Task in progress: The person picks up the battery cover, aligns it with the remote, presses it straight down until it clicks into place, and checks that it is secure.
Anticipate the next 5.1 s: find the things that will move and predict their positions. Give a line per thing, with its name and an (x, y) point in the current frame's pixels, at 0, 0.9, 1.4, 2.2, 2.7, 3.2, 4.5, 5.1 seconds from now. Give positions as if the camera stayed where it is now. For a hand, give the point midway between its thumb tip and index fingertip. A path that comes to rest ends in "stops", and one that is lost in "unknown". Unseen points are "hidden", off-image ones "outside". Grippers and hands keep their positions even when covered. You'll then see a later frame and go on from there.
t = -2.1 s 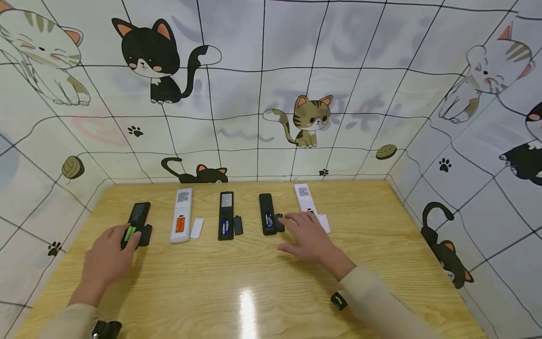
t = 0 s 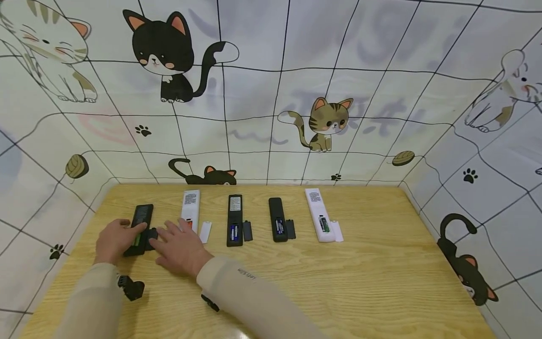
black remote with green batteries: (140, 229) (132, 229) (129, 230) (132, 229) (159, 220) (214, 220) (270, 244) (270, 244)
black battery cover: (152, 239) (155, 244) (156, 248) (155, 257) (197, 252) (253, 246) (290, 257) (275, 258)
left hand: (137, 223) (127, 222) (125, 222) (129, 221) (157, 209) (214, 211) (273, 233) (272, 233)
right hand: (155, 251) (155, 249) (159, 244) (157, 250) (198, 244) (253, 240) (292, 251) (276, 254)

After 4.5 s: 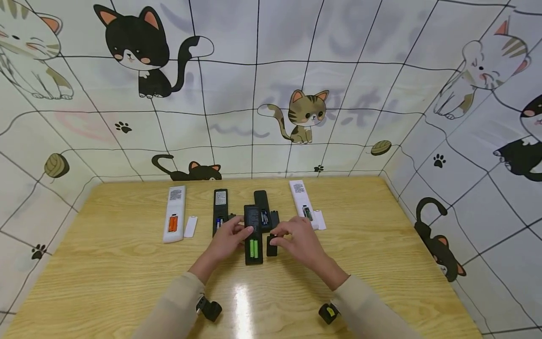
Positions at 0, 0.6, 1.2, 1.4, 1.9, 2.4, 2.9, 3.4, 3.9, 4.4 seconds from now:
black battery cover: (272, 246) (257, 248) (255, 249) stops
right hand: (274, 240) (259, 243) (255, 243) (255, 243) (257, 243) (261, 234) (259, 237) stops

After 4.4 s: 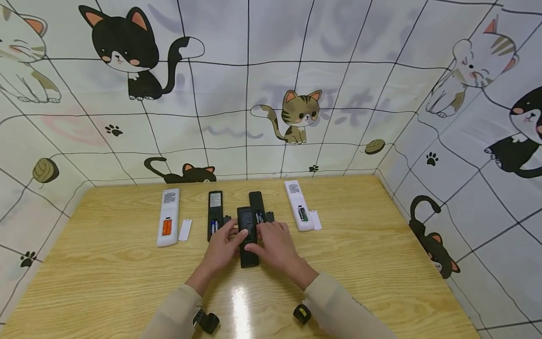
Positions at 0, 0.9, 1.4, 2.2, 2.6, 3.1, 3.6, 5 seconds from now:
black remote with green batteries: (247, 236) (240, 240) (230, 241) (162, 233) (135, 239) (132, 249) (126, 255) (125, 257)
black battery cover: (249, 252) (241, 256) (229, 257) (159, 250) (131, 255) (127, 265) (120, 271) hidden
left hand: (249, 225) (243, 227) (229, 226) (162, 217) (134, 224) (130, 233) (125, 238) (124, 243)
right hand: (255, 243) (250, 240) (249, 245) (254, 244) (257, 244) (256, 247) (253, 250) (249, 254)

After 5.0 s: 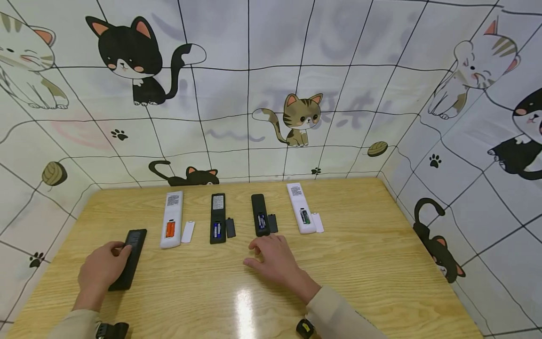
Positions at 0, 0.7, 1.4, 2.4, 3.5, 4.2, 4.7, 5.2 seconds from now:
white battery cover: (188, 232) (188, 232) (188, 232) (186, 231) (187, 231) (190, 233) (189, 235) (202, 236)
left hand: (128, 244) (139, 231) (161, 221) (168, 214) (175, 217) (172, 215) (165, 211) (179, 206)
right hand: (250, 256) (236, 256) (207, 249) (193, 233) (192, 235) (193, 231) (193, 232) (205, 230)

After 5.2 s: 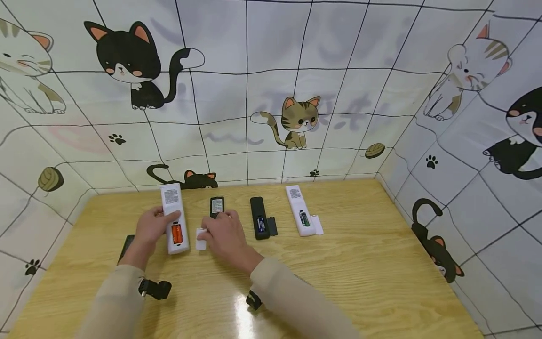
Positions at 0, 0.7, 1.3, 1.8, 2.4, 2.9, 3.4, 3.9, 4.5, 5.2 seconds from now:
white remote with orange batteries: (175, 218) (209, 224) (236, 232) (249, 236) stops
white battery cover: (202, 239) (242, 248) (264, 247) (268, 250) (252, 254) stops
left hand: (177, 210) (213, 214) (239, 221) (252, 225) stops
right hand: (204, 234) (244, 243) (266, 242) (270, 245) (255, 250) (253, 250) (253, 248) (253, 248) (257, 240) (256, 242)

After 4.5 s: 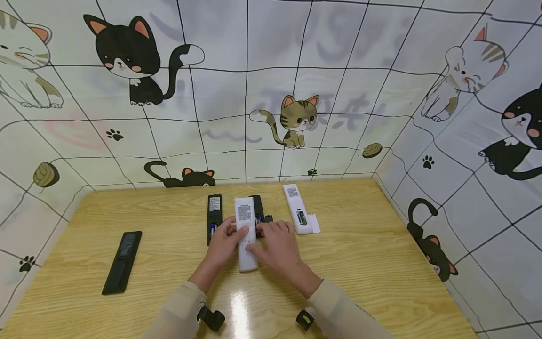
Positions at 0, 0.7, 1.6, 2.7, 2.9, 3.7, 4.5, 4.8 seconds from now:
left hand: (250, 222) (250, 222) (250, 222) (247, 222) (247, 221) (247, 223) (242, 222) (238, 222)
right hand: (255, 238) (254, 240) (254, 244) (251, 243) (251, 243) (250, 244) (245, 243) (242, 243)

